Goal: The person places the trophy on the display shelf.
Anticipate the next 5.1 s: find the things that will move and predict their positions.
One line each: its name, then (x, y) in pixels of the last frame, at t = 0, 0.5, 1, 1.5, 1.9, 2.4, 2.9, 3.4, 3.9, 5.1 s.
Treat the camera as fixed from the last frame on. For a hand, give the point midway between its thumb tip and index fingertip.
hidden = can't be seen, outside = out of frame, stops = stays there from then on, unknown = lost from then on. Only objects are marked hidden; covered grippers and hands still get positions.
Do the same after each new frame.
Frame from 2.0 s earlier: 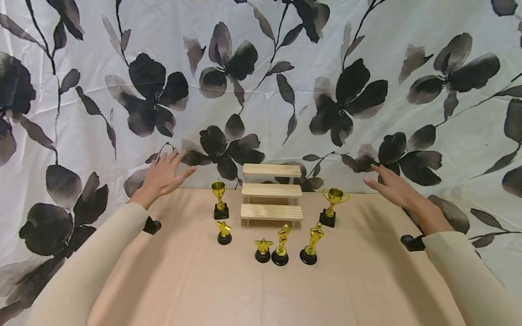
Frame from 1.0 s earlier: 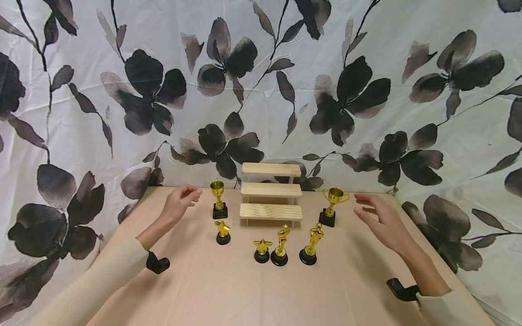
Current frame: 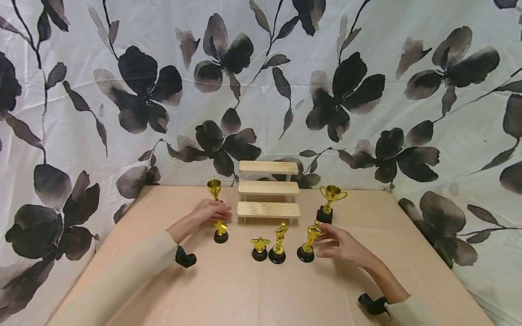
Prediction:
gold statuette trophy: (309, 243) (309, 243) (310, 242) (310, 242) (310, 237) (311, 221) (312, 199) (311, 174) (304, 160) (294, 149)
left hand: (236, 207) (243, 208) stops
right hand: (323, 239) (314, 245) (312, 244) (313, 245) (314, 241) (315, 229) (316, 206) (315, 182) (309, 167) (298, 153)

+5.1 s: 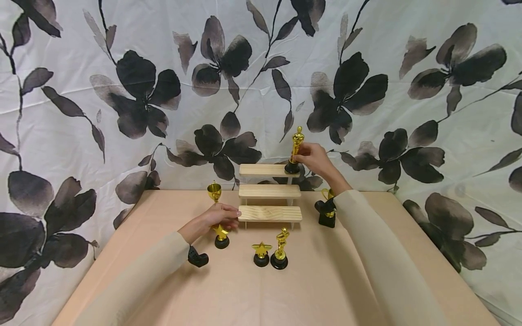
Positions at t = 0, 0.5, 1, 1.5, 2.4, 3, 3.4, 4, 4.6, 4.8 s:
right hand: (299, 155) (296, 154) (293, 156) (294, 156) (311, 150) (303, 196) (297, 230) (289, 250) (285, 248) (285, 249)

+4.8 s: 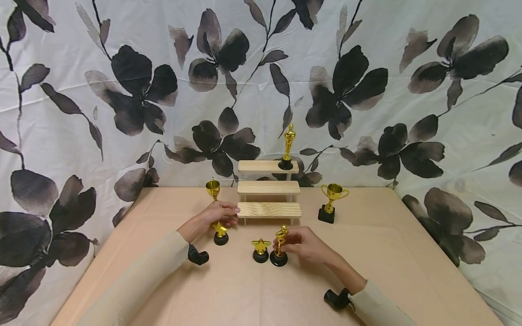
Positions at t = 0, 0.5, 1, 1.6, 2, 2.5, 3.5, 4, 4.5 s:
gold statuette trophy: (280, 246) (281, 248) (281, 247) (283, 238) (284, 226) (281, 215) (268, 173) (264, 155) (260, 149)
right hand: (283, 247) (284, 251) (284, 252) (286, 243) (287, 232) (286, 222) (272, 179) (267, 161) (264, 153)

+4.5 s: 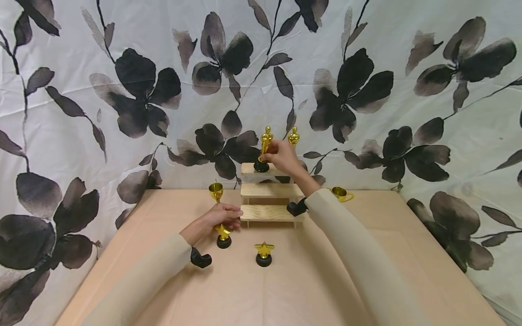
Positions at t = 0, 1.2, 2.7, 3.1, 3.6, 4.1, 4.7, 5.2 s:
right hand: (268, 154) (265, 154) (282, 168) (284, 195) (277, 233) (271, 249) stops

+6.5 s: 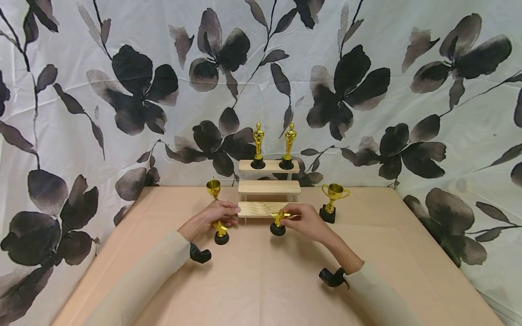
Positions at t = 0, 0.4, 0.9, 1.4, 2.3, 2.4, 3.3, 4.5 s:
gold star trophy: (278, 223) (286, 204) (286, 187) (287, 181) stops
right hand: (286, 220) (294, 202) (293, 183) (294, 177) (294, 172) (293, 172) (302, 173) (251, 224)

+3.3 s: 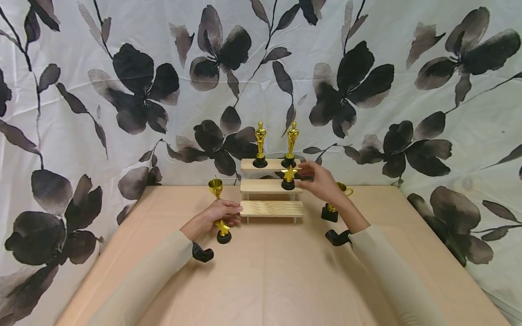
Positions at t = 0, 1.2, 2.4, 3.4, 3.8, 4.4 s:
gold star trophy: (223, 232) (223, 232) (223, 232) (233, 233) (241, 229) (256, 210)
right hand: (304, 174) (251, 226) (229, 230) (239, 228) (247, 224) (264, 205)

